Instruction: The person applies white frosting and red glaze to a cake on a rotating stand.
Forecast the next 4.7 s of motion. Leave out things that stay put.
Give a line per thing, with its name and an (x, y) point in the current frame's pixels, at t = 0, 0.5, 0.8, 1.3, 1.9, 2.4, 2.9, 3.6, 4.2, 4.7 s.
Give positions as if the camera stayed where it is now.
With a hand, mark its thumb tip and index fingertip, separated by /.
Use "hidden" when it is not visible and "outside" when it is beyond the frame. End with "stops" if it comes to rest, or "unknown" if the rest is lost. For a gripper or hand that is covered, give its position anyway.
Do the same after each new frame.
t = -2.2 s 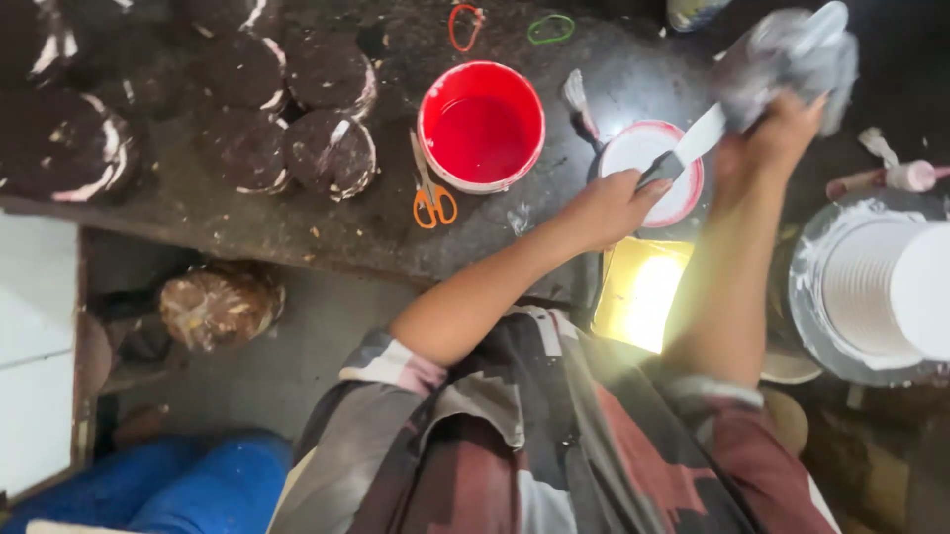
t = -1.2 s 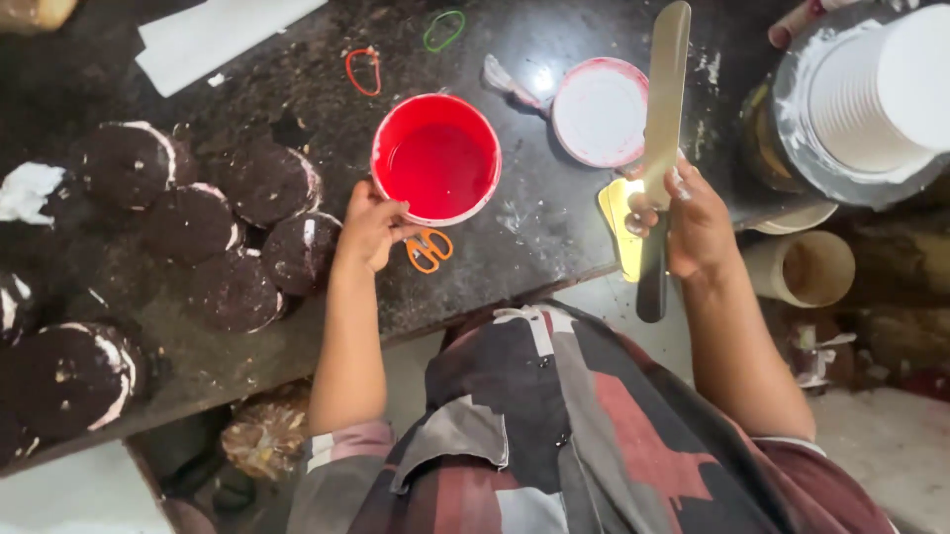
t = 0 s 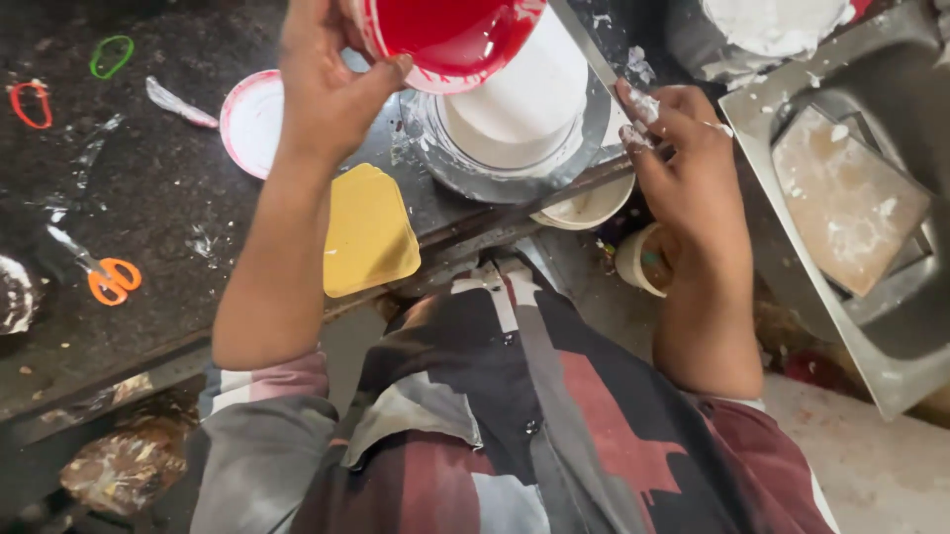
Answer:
long metal icing spatula: (612, 82) (609, 59) (608, 53) (586, 78) (494, 54) (458, 143) (574, 102) (596, 107) (593, 111) (593, 115)
white tub of red glaze: (445, 27) (477, 8) (481, 5) outside (381, 11) (89, 166) (101, 180) stops
round frosted cake: (517, 92) (517, 92) (517, 92) (517, 92) (517, 92) (517, 92) (517, 92) (522, 74) stops
left hand: (403, 60)/(370, 18) (436, 41)/outside (444, 32)/outside (449, 13)/outside (340, 44)/(300, 19) (110, 230)/(74, 224) (311, 178)/(305, 165) (356, 156)/(423, 140) (391, 171)/(459, 175) (409, 178)/(482, 194)
right hand: (627, 137)/(624, 85) (630, 116)/(623, 70) (627, 111)/(621, 67) (613, 129)/(610, 89) (530, 117)/(513, 61) (498, 195)/(469, 163) (596, 150)/(588, 108) (628, 149)/(617, 116) (626, 153)/(613, 116) (626, 156)/(616, 124)

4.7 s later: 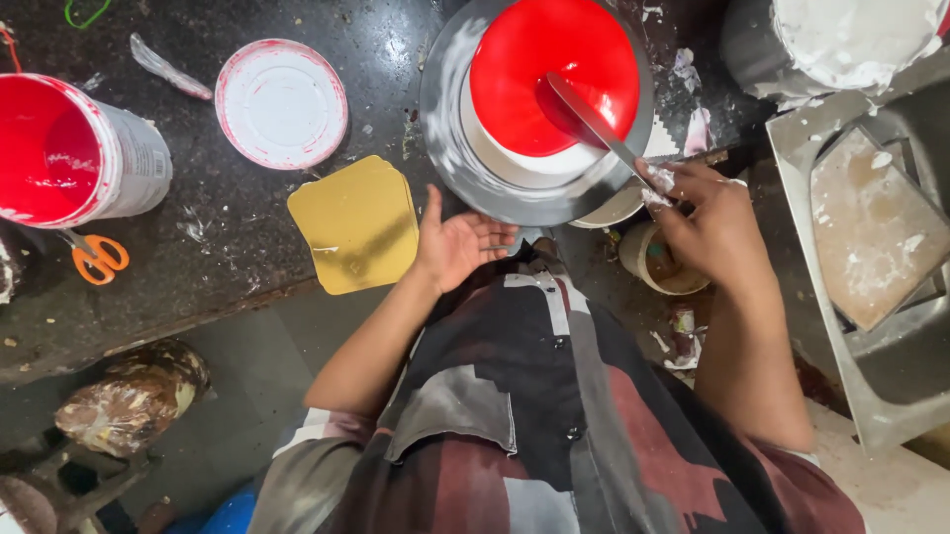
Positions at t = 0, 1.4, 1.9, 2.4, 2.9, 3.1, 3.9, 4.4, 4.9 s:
long metal icing spatula: (623, 151) (615, 160) (615, 165) (613, 168) (649, 133) (618, 153) (650, 132) (634, 146) (625, 149)
left hand: (415, 183)/(492, 205) (428, 185)/(503, 211) (401, 178)/(472, 189) (398, 175)/(474, 175) (379, 141)/(448, 138) (413, 163)/(490, 169) (429, 23)/(430, 17) (475, 188)/(501, 204) (420, 155)/(457, 148)
right hand: (653, 201)/(648, 165) (652, 209)/(639, 170) (659, 217)/(637, 173) (652, 219)/(636, 183) (659, 185)/(649, 149) (646, 193)/(637, 158) (660, 178)/(656, 152) (660, 195)/(658, 161) (657, 202)/(648, 164)

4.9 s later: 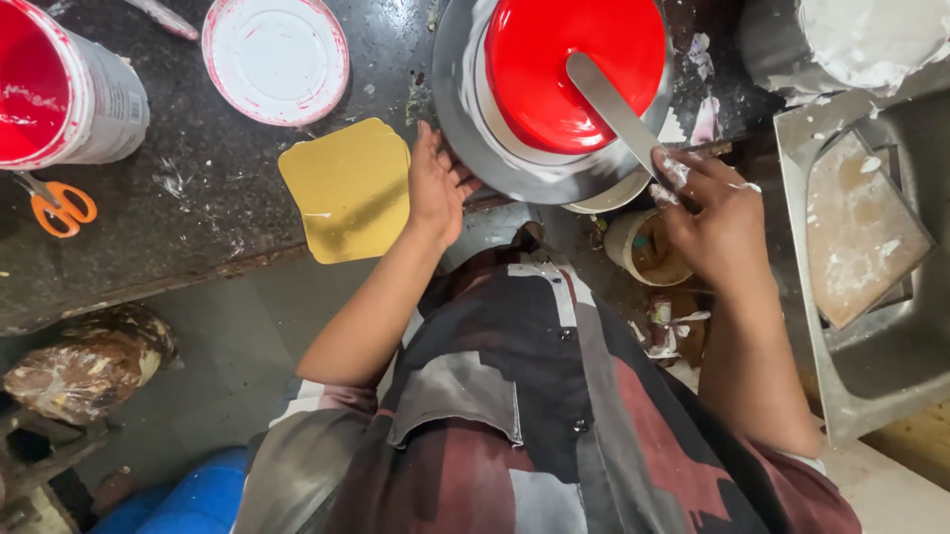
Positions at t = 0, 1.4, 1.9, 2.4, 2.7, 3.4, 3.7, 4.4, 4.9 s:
long metal icing spatula: (638, 136) (558, 163) (131, 150) (222, 161) (350, 9) (401, 5) stops
round frosted cake: (572, 74) (559, 55) (548, 66) stops
triangular serrated cake scraper: (671, 128) (671, 128) (671, 128) (671, 128) (671, 128) (671, 128) (661, 125) outside (775, 56)
left hand: (419, 126)/(457, 123) (432, 141)/(475, 148) (364, 234)/(340, 197) (238, 250)/(239, 223) (299, 203)/(297, 178) (413, 140)/(411, 120) (414, 150)/(400, 134) (453, 196)/(435, 183) (424, 203)/(422, 188)
right hand: (665, 194)/(661, 154) (596, 199)/(566, 190) (218, 173)/(201, 147) (274, 188)/(242, 149) (358, 75)/(370, 41) (670, 136)/(722, 115) (631, 137)/(652, 113) (790, 93)/(821, 56) (716, 74)/(716, 60)

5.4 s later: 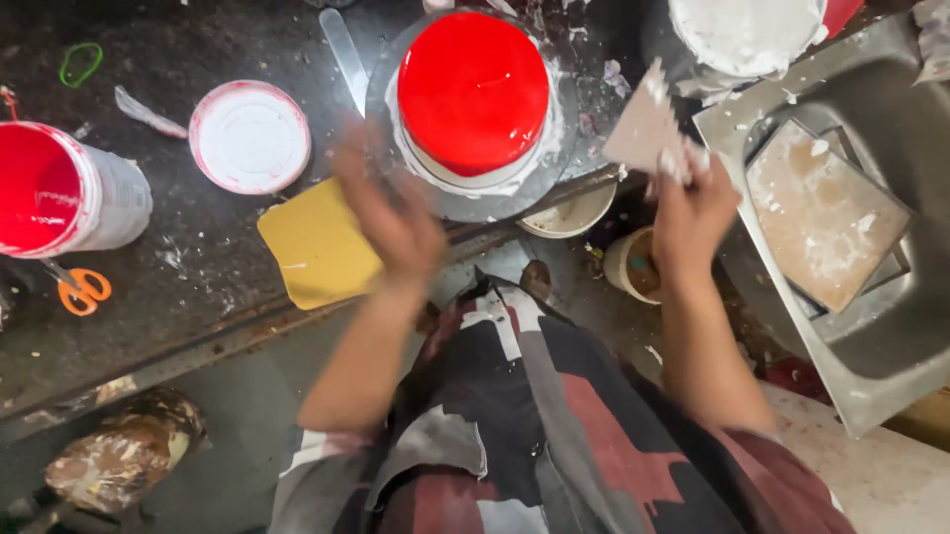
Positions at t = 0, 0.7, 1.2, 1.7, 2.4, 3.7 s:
round frosted cake: (472, 98) (469, 93) (476, 100) (475, 104) (486, 107) (493, 110)
triangular serrated cake scraper: (646, 126) (615, 111) (565, 110) (562, 123) (566, 128) (569, 126)
left hand: (415, 176)/(366, 137) (372, 83)/(341, 89) (444, 226)/(444, 216) (425, 205)/(432, 212) (402, 177)/(411, 180) (447, 210)/(459, 219)
right hand: (657, 158)/(658, 153) (633, 166)/(634, 151) (583, 160)/(581, 139) (581, 176)/(581, 153) (581, 181)/(583, 158) (574, 186)/(582, 159)

